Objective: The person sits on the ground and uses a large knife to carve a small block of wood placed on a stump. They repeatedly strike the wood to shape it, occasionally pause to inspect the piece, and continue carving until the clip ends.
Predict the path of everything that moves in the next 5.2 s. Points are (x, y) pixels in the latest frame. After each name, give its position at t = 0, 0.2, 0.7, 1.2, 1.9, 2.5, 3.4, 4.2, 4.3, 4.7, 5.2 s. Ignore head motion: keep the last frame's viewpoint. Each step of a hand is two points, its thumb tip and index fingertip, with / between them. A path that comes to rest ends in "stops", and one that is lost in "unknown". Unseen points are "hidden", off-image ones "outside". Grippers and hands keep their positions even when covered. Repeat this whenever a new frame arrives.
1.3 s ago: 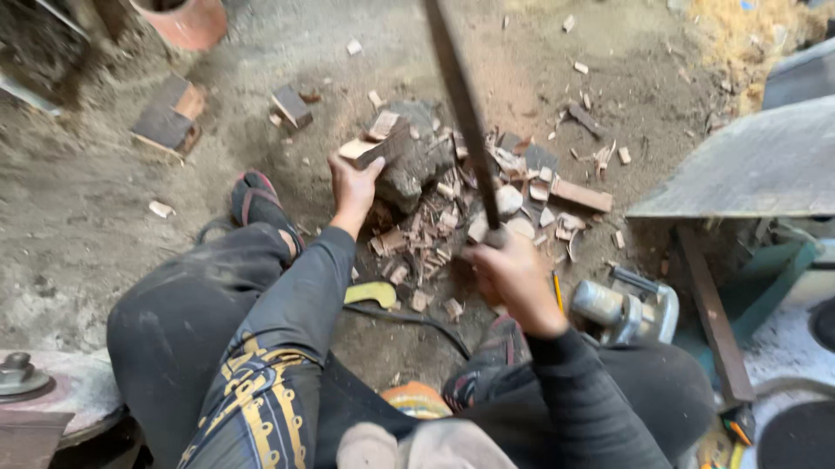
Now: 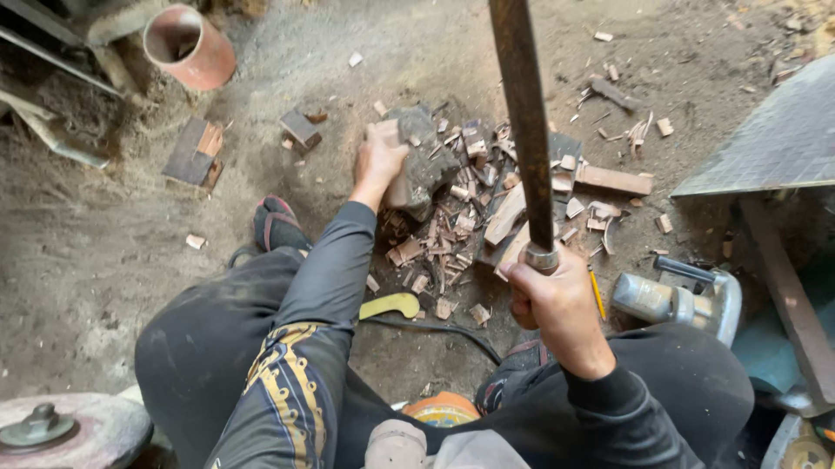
large knife: (524, 124) (517, 126) (480, 149) (470, 146) (399, 131) (413, 140) (418, 146) (412, 143) (414, 141) (651, 94) (401, 138)
notched wooden block: (386, 147) (372, 149) (368, 172) (409, 162) (425, 146) (429, 144) (434, 144) (424, 141) (424, 142) (422, 145) (430, 142)
left hand: (402, 143)/(374, 122) (361, 146)/(346, 108) (358, 184)/(355, 187) (400, 190)/(366, 176) (411, 183)/(383, 163) (399, 171)/(386, 151) (406, 182)/(377, 148) (400, 176)/(367, 150) (400, 179)/(368, 151) (400, 185)/(374, 161) (412, 184)/(375, 156)
right hand: (510, 266)/(527, 281) (506, 264)/(521, 272) (490, 287)/(505, 294) (488, 278)/(495, 286) (448, 235)/(449, 237) (458, 232)/(458, 231) (465, 231)/(470, 234) (462, 227)/(461, 234) (459, 228)/(461, 232) (473, 163)/(474, 169) (455, 225)/(461, 227)

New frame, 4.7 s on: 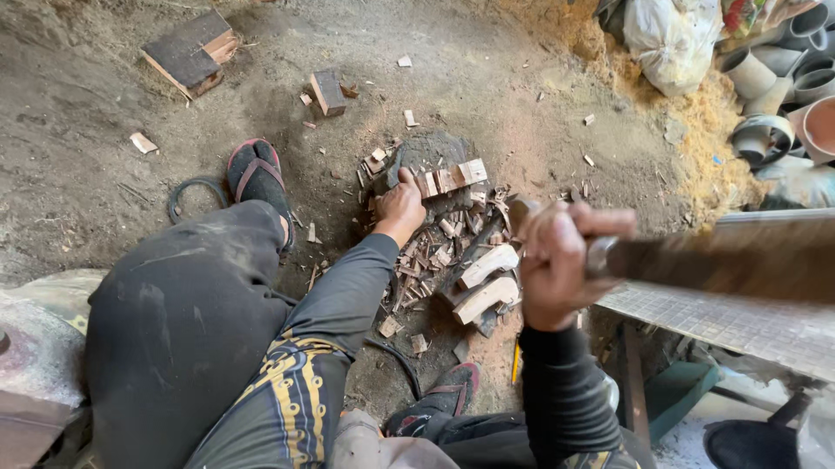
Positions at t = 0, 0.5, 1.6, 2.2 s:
large knife: (718, 262) (442, 166) (672, 126) (456, 166)
notched wooden block: (449, 180) (455, 181) (443, 172) (439, 166)
left hand: (412, 203)/(398, 170) (420, 207)/(400, 165) (411, 204)/(390, 165) (416, 193)/(390, 151)
right hand: (543, 235)/(548, 241) (450, 263)/(456, 267) (510, 236)/(517, 252) (444, 258)/(454, 262)

